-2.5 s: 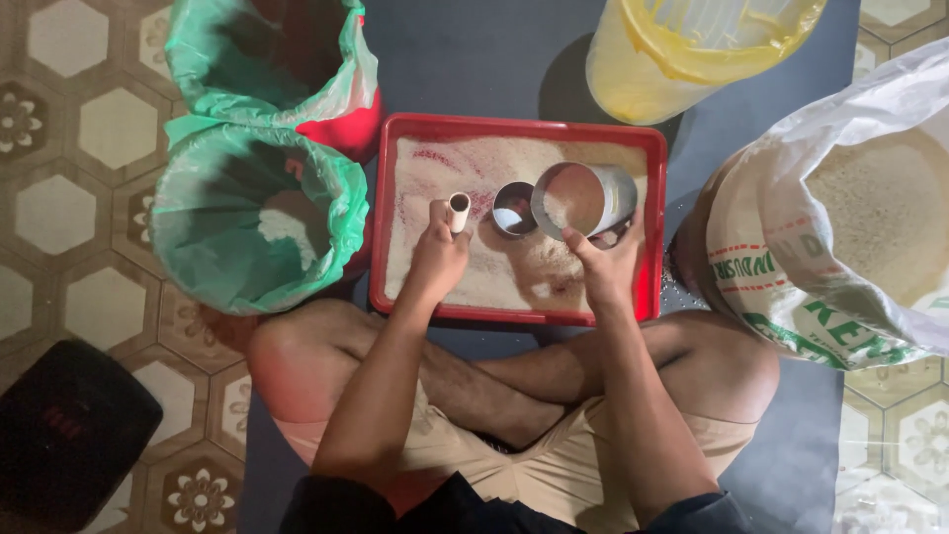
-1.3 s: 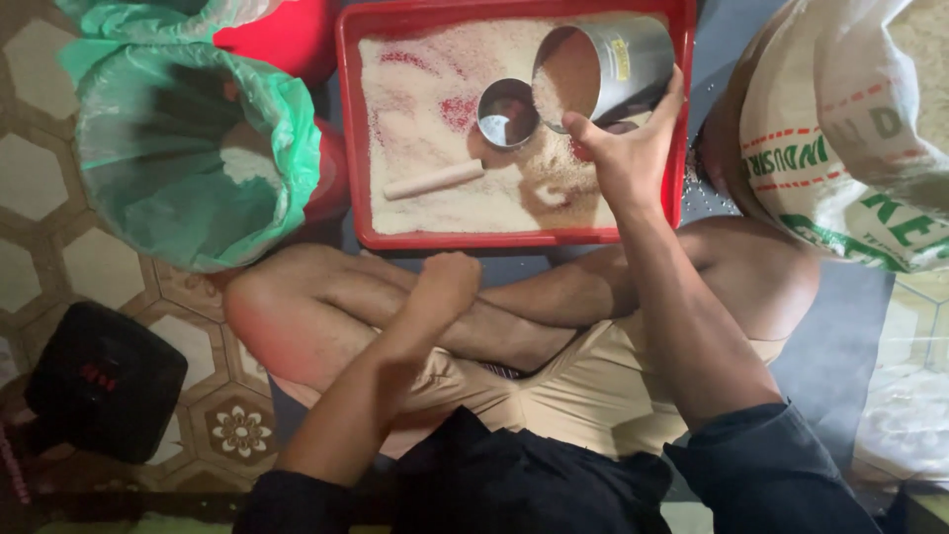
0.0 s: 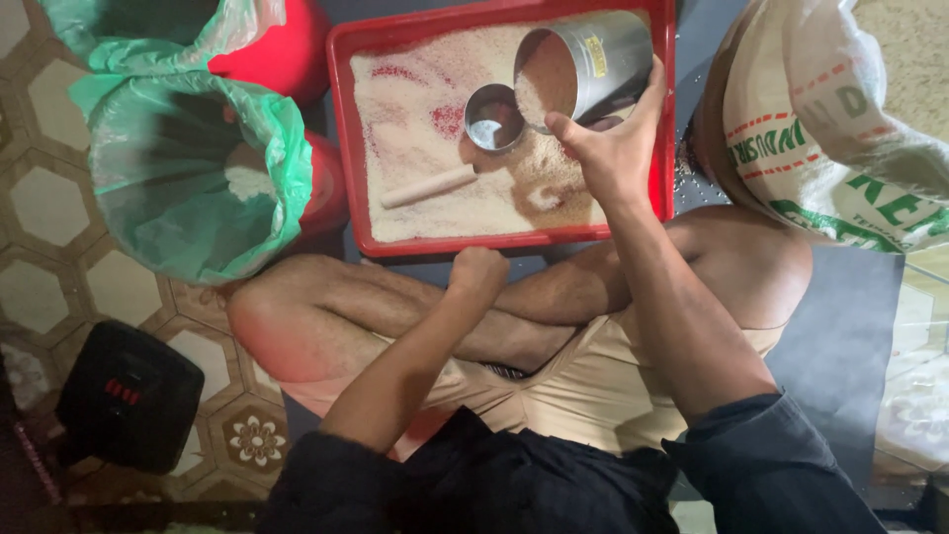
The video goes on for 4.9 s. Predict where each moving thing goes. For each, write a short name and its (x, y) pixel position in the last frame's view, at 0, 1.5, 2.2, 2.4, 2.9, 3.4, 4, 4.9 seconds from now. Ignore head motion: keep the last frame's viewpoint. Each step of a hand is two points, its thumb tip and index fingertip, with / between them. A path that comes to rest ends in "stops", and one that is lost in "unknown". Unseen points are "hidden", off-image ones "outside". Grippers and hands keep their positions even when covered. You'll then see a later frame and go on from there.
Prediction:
large steel measuring cup with yellow label: (584, 70) (582, 73) (573, 75) (570, 73) (558, 72) (554, 71) (555, 69) (562, 65)
short white pipe: (429, 187) (429, 187) (429, 187) (429, 187) (432, 189) (438, 190) (450, 205) (443, 187)
left hand: (493, 267)/(488, 273) (533, 254)/(536, 239) (530, 254)/(536, 236) (519, 249)/(524, 231) (437, 227)/(431, 212) (434, 213)/(424, 185) (434, 206)/(439, 201) (426, 205)/(441, 185)
right hand: (548, 118)/(648, 56) (545, 118)/(647, 53) (533, 128)/(641, 56) (533, 127)/(638, 54) (530, 141)/(622, 52) (516, 140)/(617, 54) (516, 140)/(624, 54) (523, 139)/(631, 49)

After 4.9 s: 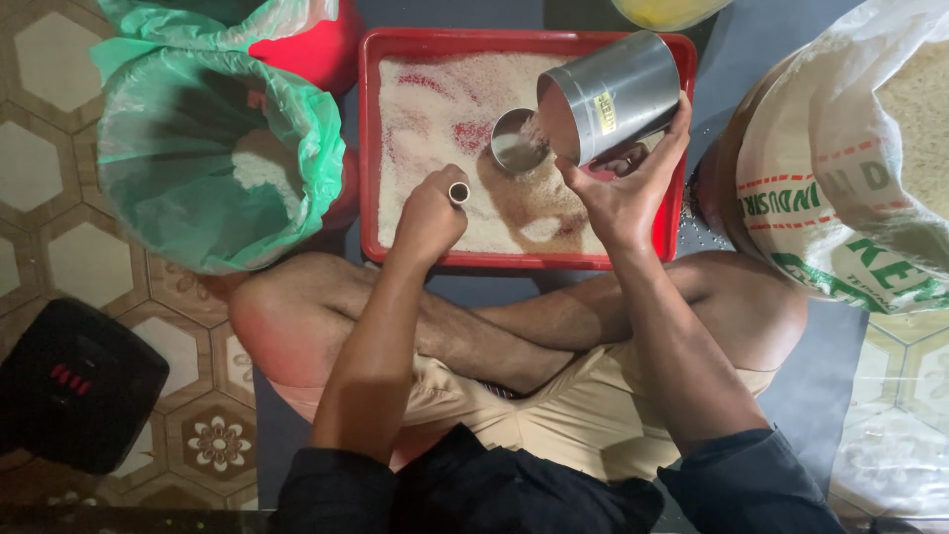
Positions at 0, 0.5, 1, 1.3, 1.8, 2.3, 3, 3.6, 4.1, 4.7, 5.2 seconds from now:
short white pipe: (457, 196) (464, 201) (471, 203) stops
right hand: (558, 161)/(678, 95) (556, 158)/(690, 97) (553, 157)/(694, 100) (557, 156)/(695, 98) (555, 158)/(695, 100) (554, 160)/(696, 103) (554, 158)/(702, 100) (552, 158)/(705, 97) (556, 155)/(709, 99) (562, 154)/(707, 98) (560, 164)/(679, 93)

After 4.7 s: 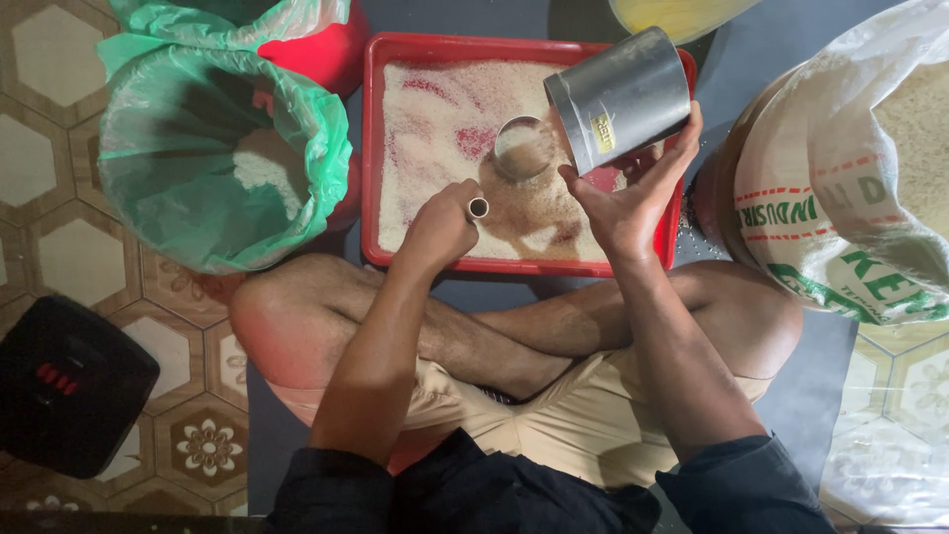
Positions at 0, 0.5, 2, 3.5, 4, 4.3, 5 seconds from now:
large steel measuring cup with yellow label: (618, 99) (616, 99) (611, 100) (680, 122) (665, 127) stops
short white pipe: (476, 208) (476, 208) (478, 209) (510, 203) (526, 200) (527, 196) (503, 157)
left hand: (462, 226)/(478, 206) (463, 218)/(477, 208) (466, 220)/(479, 209) (509, 222)/(504, 198) (513, 217)/(513, 185) (511, 219)/(508, 190) (497, 188)/(472, 196)
right hand: (564, 161)/(707, 110) (562, 170)/(681, 104) (562, 173)/(681, 110) (626, 171)/(748, 134) (625, 171)/(736, 132) stops

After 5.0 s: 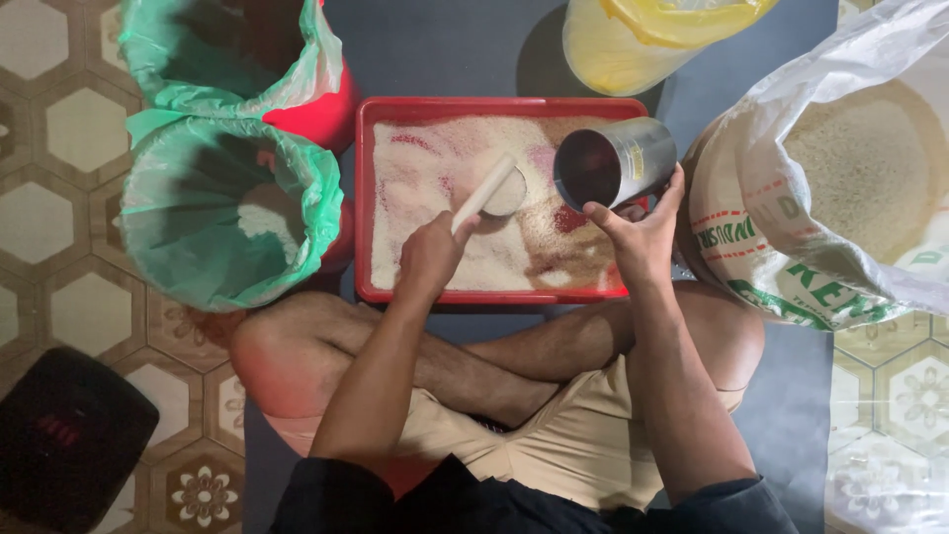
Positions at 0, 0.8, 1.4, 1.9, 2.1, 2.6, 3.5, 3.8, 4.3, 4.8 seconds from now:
small steel measuring cup: (500, 191) (500, 191) (500, 191) (500, 191) (500, 191) (500, 191) (462, 182) (297, 152) (202, 200) (240, 188)
short white pipe: (479, 197) (494, 208) (504, 227) (477, 192) (475, 188) (520, 265) stops
left hand: (478, 225)/(458, 235) (488, 236)/(476, 235) (502, 246)/(480, 252) (474, 226)/(457, 235) (475, 218)/(459, 230) (504, 277)/(489, 255) (501, 193)/(430, 154) (333, 158)/(211, 134) (193, 198)/(120, 207) (206, 187)/(177, 183)
right hand: (582, 204)/(677, 165) (582, 203)/(676, 165) (582, 202)/(674, 166) (583, 203)/(674, 167) (585, 201)/(675, 168) (595, 199)/(678, 184) (600, 193)/(681, 177) (604, 192)/(688, 176) (599, 201)/(674, 178) (600, 203)/(670, 176)

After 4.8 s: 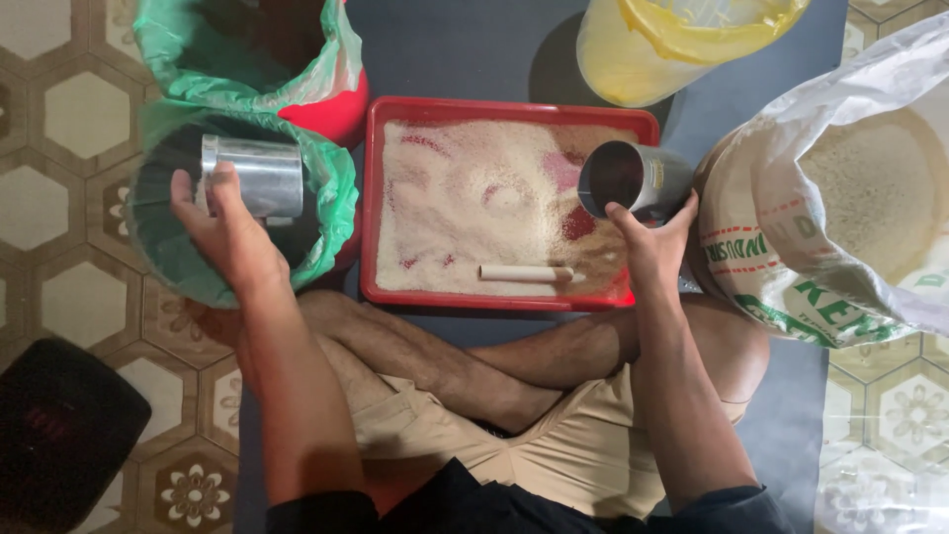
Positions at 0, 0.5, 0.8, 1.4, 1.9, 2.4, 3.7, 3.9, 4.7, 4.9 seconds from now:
large steel measuring cup with yellow label: (635, 181) (635, 178) (633, 180) (632, 181) (634, 181) (640, 181) (540, 217) (566, 197) (529, 157) (515, 164)
small steel measuring cup: (252, 177) (252, 176) (246, 179) (247, 175) (255, 179) (436, 220) (490, 221) (490, 215) (455, 174) (473, 177)
left hand: (220, 174)/(185, 168) (212, 178)/(191, 168) (197, 161)/(189, 159) (191, 163)/(213, 170) (199, 168)/(214, 162) (435, 192)/(420, 183) (509, 229)/(471, 220) (497, 217)/(467, 221) (480, 189)/(428, 168) (499, 191)/(453, 174)
right hand: (616, 209)/(684, 186) (618, 207)/(691, 190) (616, 204)/(696, 193) (615, 204)/(696, 193) (614, 202)/(695, 191) (599, 208)/(689, 184) (518, 252)/(593, 225) (549, 228)/(630, 209) (509, 203)/(590, 164) (493, 206)/(569, 159)

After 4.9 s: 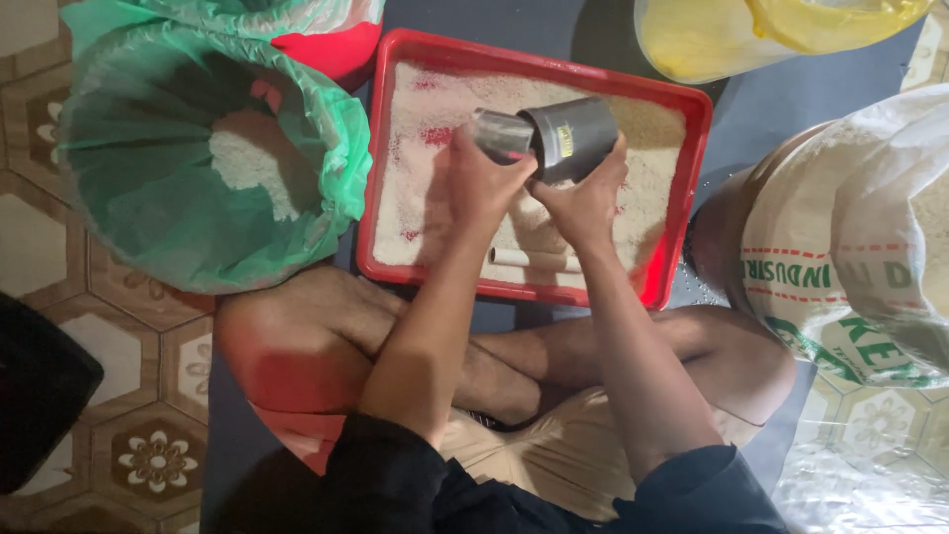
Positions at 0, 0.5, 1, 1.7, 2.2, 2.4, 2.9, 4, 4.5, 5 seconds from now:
large steel measuring cup with yellow label: (569, 139) (620, 168) stops
small steel measuring cup: (501, 136) (495, 153) (568, 213) (556, 226) (554, 228) (561, 236) (574, 235) (621, 233) (630, 238) (592, 227)
short white pipe: (534, 260) (534, 260) (534, 260) (534, 260) (534, 260) (534, 260) (534, 260) (519, 244) (448, 175) (436, 172)
left hand: (532, 160)/(476, 128) (540, 177)/(465, 145) (563, 275)/(564, 226) (554, 256)/(549, 244) (556, 256)/(555, 248) (563, 266)/(559, 263) (567, 274)/(571, 269) (507, 256)/(516, 234) (438, 197)/(435, 174) (518, 199)/(487, 170)
right hand: (521, 176)/(619, 130) (628, 197)/(632, 197) (577, 218)/(595, 210) (846, 335)/(821, 323) (821, 316)/(807, 312) (850, 373)/(829, 371) (574, 265)/(606, 227) (609, 250)/(659, 221) (595, 250)/(664, 222) (552, 245)/(620, 226)

